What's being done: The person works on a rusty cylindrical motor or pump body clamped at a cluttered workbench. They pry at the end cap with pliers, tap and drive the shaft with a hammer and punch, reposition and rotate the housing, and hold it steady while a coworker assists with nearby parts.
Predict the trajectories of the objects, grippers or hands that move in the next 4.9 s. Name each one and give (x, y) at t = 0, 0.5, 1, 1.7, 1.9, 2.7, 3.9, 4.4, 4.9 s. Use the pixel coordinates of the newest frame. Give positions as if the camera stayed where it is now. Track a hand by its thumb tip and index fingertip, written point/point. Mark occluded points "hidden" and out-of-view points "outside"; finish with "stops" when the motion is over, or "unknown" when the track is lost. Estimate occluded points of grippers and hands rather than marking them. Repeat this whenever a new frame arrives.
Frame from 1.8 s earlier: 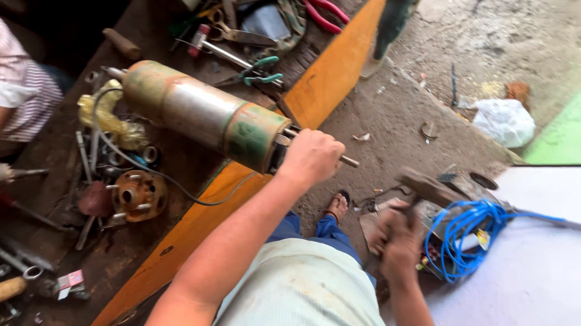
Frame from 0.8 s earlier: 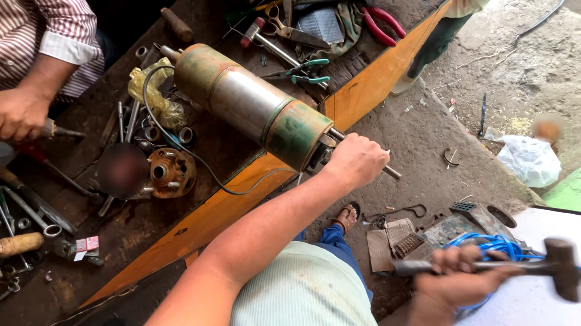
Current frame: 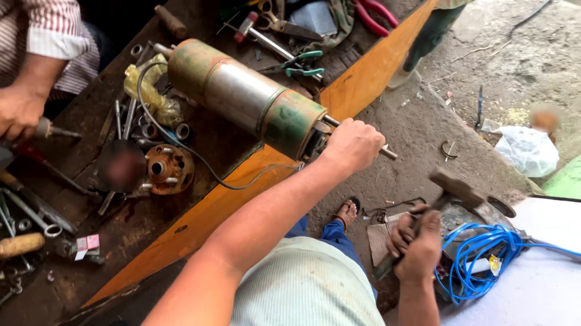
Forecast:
steel hammer with metal handle: (436, 210) (444, 252) (417, 268) (429, 256) (414, 269) (410, 260) (495, 259) (499, 249) (521, 272)
steel punch rod: (365, 141) (359, 188) (344, 178) (347, 175) (348, 176) (343, 180) (367, 145) stops
left hand: (374, 148)/(371, 152) (368, 200)/(374, 198) (352, 186)/(352, 185) (355, 183)/(352, 183) (355, 183)/(354, 184) (350, 190)/(349, 190) (377, 151)/(373, 151) stops
right hand: (437, 215)/(416, 213) (447, 251)/(427, 248) (418, 268)/(400, 263) (432, 262)/(413, 257) (428, 255)/(407, 251) (410, 262)/(392, 256) (504, 262)/(470, 250) (511, 243)/(478, 239) (536, 266)/(508, 254)

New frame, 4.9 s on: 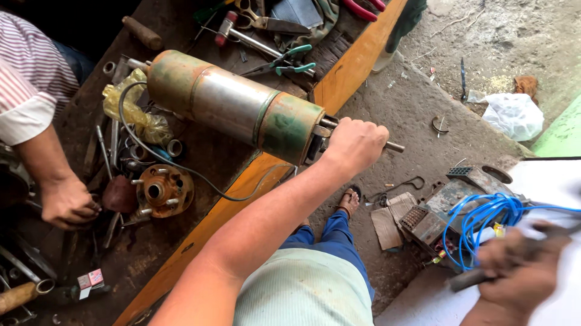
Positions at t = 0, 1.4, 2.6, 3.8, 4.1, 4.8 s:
steel hammer with metal handle: (540, 245) (446, 203) (428, 258) (390, 219) (502, 286) (425, 239)
steel punch rod: (368, 137) (367, 134) (344, 170) (345, 166) (345, 168) (378, 173)
left hand: (378, 139)/(374, 144) (374, 138)/(371, 143) (358, 179)/(360, 178) (354, 174)/(356, 172) (354, 174)/(356, 173) (404, 201)/(408, 194)
right hand: (555, 237)/(525, 229) (456, 211)/(440, 223) (437, 255)/(417, 255) (398, 226)/(386, 237) (503, 265)/(464, 261) (430, 237)/(412, 238)

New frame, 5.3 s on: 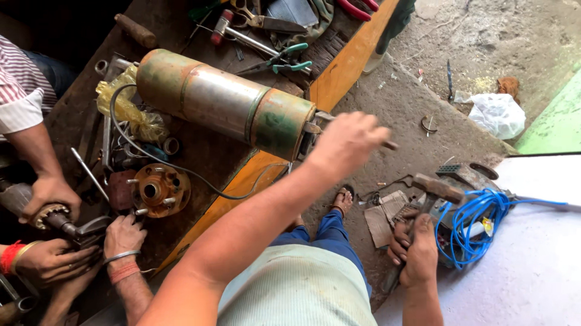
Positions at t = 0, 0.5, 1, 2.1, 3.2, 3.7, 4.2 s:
steel hammer with metal handle: (422, 216) (511, 222) (491, 204) (336, 53) (273, 30) stops
steel punch rod: (363, 133) (359, 134) (363, 136) (190, 170) hidden hidden hidden
left hand: (378, 144)/(382, 141) (364, 139)/(370, 137) (368, 140)/(374, 136) (195, 164)/(185, 157) (146, 69)/(135, 82) (152, 68)/(159, 79) (153, 66)/(157, 82)
right hand: (427, 215)/(408, 217) (521, 216)/(487, 212) (470, 192)/(450, 198) (345, 75)/(346, 53) (390, 146)/(383, 140) (337, 171)/(368, 141) (313, 183)/(337, 149)

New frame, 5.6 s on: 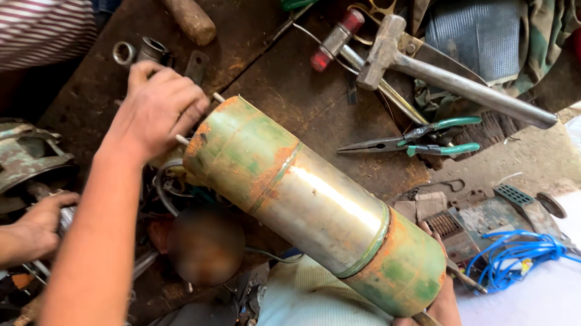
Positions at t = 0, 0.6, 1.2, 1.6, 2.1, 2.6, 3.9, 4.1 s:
rusty green and steel cylindrical motor: (313, 206) (313, 206) (336, 169) (342, 168) (345, 158) (344, 166) (350, 153) (354, 157)
left hand: (204, 104)/(197, 105) (198, 97)/(195, 90) (248, 52)/(219, 44) (221, 96)/(209, 76) (191, 58)/(208, 57) (189, 70)/(217, 42) (232, 40)/(211, 12) (232, 38)/(218, 10)
right hand: (415, 285)/(426, 221) (401, 314)/(421, 246) (497, 235)/(456, 212) (513, 229)/(457, 205) (442, 250)/(462, 232) (404, 266)/(441, 237) (488, 230)/(499, 204) (491, 234)/(504, 202)

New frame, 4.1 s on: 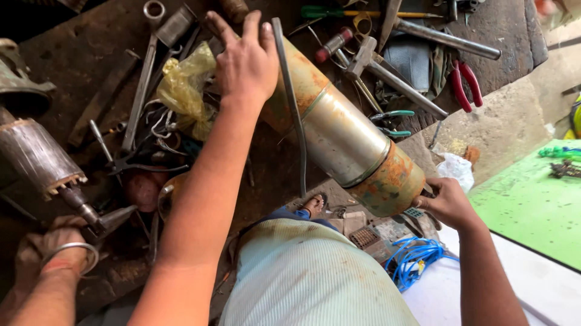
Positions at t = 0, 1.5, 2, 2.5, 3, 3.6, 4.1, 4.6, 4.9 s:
rusty green and steel cylindrical motor: (334, 129) (327, 118) (326, 134) (315, 140) (310, 141) (319, 144) (314, 142) (303, 137) (301, 130)
left hand: (266, 25)/(254, 6) (382, 162)/(373, 120) (385, 220)/(365, 152) (380, 229)/(330, 178) (376, 230)/(328, 181) (374, 229)/(334, 180) (372, 230)/(354, 193) (284, 175)/(278, 150) (201, 105)/(209, 76)
right hand: (409, 203)/(414, 186) (406, 181)/(415, 175) (395, 220)/(411, 178) (373, 225)/(405, 171) (374, 230)/(404, 174) (393, 221)/(412, 175) (415, 198)/(400, 181) (381, 225)/(390, 199) (362, 219)/(384, 184)

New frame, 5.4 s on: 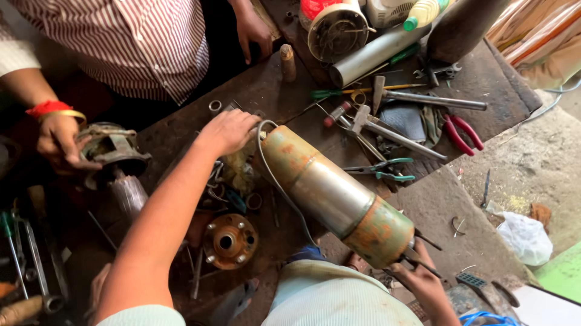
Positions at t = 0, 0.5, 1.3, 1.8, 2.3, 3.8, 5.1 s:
rusty green and steel cylindrical motor: (329, 195) (336, 202) (315, 197) (314, 196) (323, 197) (332, 192) (327, 190)
left hand: (254, 134)/(258, 120) (239, 151)/(258, 122) (252, 157)/(257, 146) (254, 149)/(256, 144) (255, 151)/(259, 143) (353, 254)/(349, 242) (337, 282)/(331, 267)
right hand: (390, 266)/(409, 235) (397, 271)/(416, 242) (382, 275)/(400, 242) (380, 273)/(409, 243) (386, 271)/(409, 245) (467, 265)/(465, 251) (412, 187)/(408, 172)

